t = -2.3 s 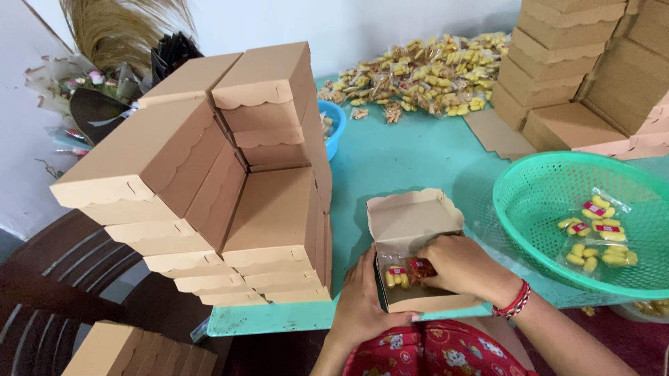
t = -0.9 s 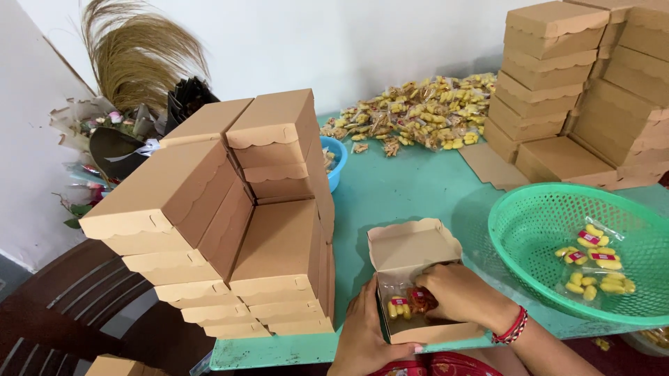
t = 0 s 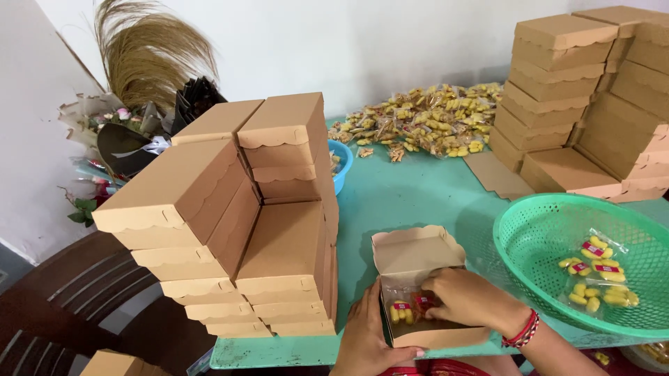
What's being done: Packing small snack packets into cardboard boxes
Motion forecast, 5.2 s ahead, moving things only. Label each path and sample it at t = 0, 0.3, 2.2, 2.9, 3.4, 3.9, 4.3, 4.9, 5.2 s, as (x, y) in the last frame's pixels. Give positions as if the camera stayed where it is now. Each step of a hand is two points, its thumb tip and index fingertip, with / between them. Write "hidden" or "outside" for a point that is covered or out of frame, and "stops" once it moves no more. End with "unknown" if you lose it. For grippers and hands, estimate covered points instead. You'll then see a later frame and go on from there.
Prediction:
brown cardboard box with scalloped lid: (426, 295) (426, 294) hidden hidden (439, 275) (420, 250) (418, 251) stops
packet of red-orange snacks: (425, 302) (423, 276) stops
packet of golden-tan snacks: hidden hidden hidden (455, 137) (453, 143) (439, 192) (435, 242) (433, 253) (441, 258)
right hand: (429, 314)/(431, 302) (441, 285)/(436, 274) (466, 148)/(467, 149) (464, 138)/(469, 140) (471, 144)/(464, 136) (461, 199)/(441, 202) (466, 251)/(443, 255) (458, 260)/(438, 254) (466, 259)/(451, 261)

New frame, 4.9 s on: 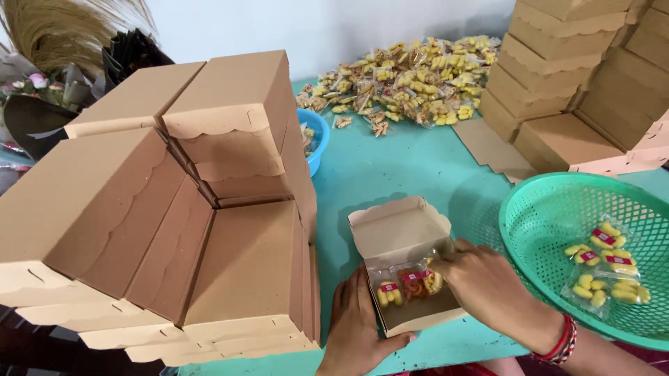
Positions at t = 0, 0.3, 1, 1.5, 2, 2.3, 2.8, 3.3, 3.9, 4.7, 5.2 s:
brown cardboard box with scalloped lid: (408, 269) (408, 271) (406, 270) (407, 271) (406, 270) (407, 272) (407, 271) (407, 275) (401, 273) (411, 289) (410, 288)
packet of golden-tan snacks: (431, 277) (438, 276) (433, 277) (432, 276) (433, 275) (433, 277) (434, 277) (428, 292) stops
left hand: (416, 336)/(366, 265) (415, 339)/(368, 265) (416, 338)/(368, 265) (414, 340)/(370, 265) (412, 339)/(371, 264) (412, 340)/(370, 265) (412, 340)/(367, 267) (416, 355)/(359, 258) (364, 303)/(358, 265) (364, 296)/(360, 270) (358, 300)/(354, 271)
right hand: (456, 274)/(432, 267) (463, 268)/(445, 269) (449, 279)/(428, 264) (445, 278)/(430, 266) (443, 284)/(434, 269) (443, 278)/(438, 271) (446, 279)/(440, 269) (444, 271)/(442, 260) (458, 278)/(452, 239) (458, 287)/(451, 257) (465, 291)/(458, 254)

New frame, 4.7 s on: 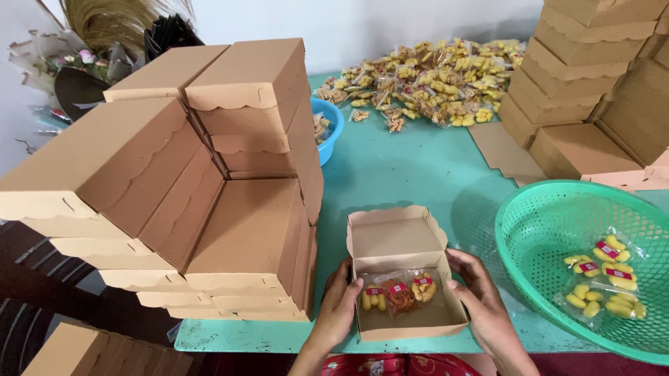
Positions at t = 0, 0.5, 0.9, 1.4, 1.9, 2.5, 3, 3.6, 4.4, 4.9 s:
left hand: (357, 279)/(358, 255) (352, 282)/(352, 256) (346, 283)/(349, 255) (341, 281)/(344, 253) (348, 276)/(347, 248) (348, 273)/(346, 251) (343, 273)/(348, 251) (350, 275)/(347, 249) (351, 276)/(350, 251) (344, 275)/(355, 265)
right hand: (450, 281)/(447, 252) (457, 286)/(454, 249) (460, 284)/(456, 250) (463, 285)/(459, 248) (457, 282)/(449, 251) (458, 276)/(453, 249) (460, 274)/(453, 250) (454, 277)/(449, 255) (454, 277)/(459, 244) (456, 279)/(461, 246)

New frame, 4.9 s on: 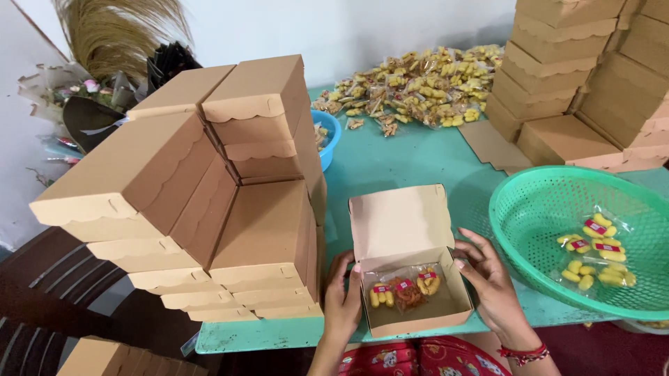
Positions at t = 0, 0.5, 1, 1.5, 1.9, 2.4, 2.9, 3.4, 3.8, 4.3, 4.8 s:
brown cardboard box with scalloped lid: (408, 265) (408, 263) (407, 263) (408, 265) (409, 267) (411, 270) (411, 273) (411, 270) (415, 269) (415, 277) (415, 277)
left hand: (353, 263)/(363, 255) (353, 264)/(361, 257) (355, 263)/(364, 257) (357, 263)/(364, 258) (354, 263)/(363, 258) (352, 264)/(362, 252) (353, 264)/(362, 255) (356, 264)/(360, 245) (351, 267)/(361, 246) (347, 270)/(364, 249) (365, 277)/(373, 246)
right hand: (457, 261)/(460, 231) (459, 260)/(460, 233) (459, 261)/(458, 236) (461, 260)/(459, 239) (459, 262)/(460, 241) (459, 263)/(464, 241) (460, 262)/(464, 241) (460, 264)/(464, 243) (466, 262)/(472, 241) (475, 258)/(454, 241) (461, 275)/(446, 246)

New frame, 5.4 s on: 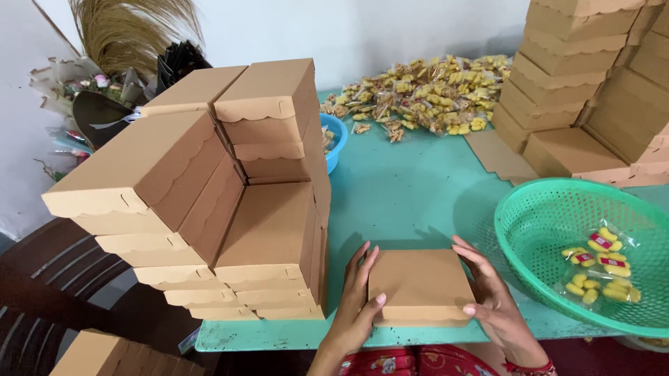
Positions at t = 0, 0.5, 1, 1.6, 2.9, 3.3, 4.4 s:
brown cardboard box with scalloped lid: (420, 285) (422, 283) (422, 281) (418, 275) (414, 271) stops
left hand: (384, 290)/(378, 247) (388, 296)/(380, 249) (397, 301)/(383, 253) (406, 308)/(380, 254) (404, 316)/(366, 246) (403, 315)/(374, 250) (392, 295)/(374, 250)
right hand: (467, 304)/(453, 248) (463, 296)/(451, 249) (460, 287)/(449, 251) (468, 273)/(473, 256) (461, 282)/(456, 266) (465, 277)/(458, 262) (460, 273)/(457, 272)

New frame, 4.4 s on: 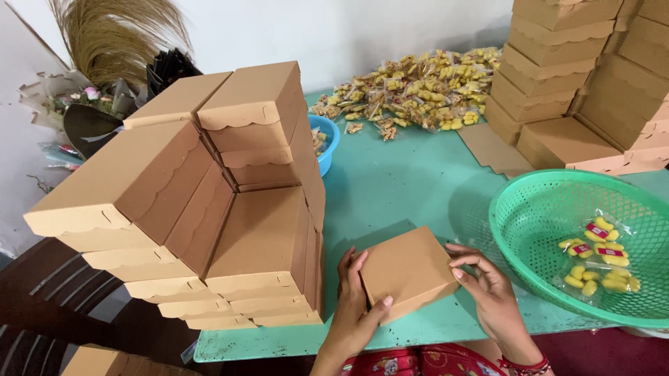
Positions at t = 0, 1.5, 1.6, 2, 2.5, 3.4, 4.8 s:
brown cardboard box with scalloped lid: (408, 274) (409, 272) (409, 272) (409, 272) (408, 272) (419, 270) (431, 274)
left hand: (387, 296)/(368, 252) (393, 305)/(368, 252) (392, 304)/(368, 251) (392, 303)/(368, 251) (392, 303)/(368, 251) (412, 326)/(377, 259) (439, 332)/(441, 325)
right hand: (456, 270)/(453, 270) (457, 267)/(440, 260) (457, 267)/(439, 260) (458, 267)/(441, 262) (457, 267)/(442, 261) (476, 269)/(465, 242) (478, 255)/(485, 252)

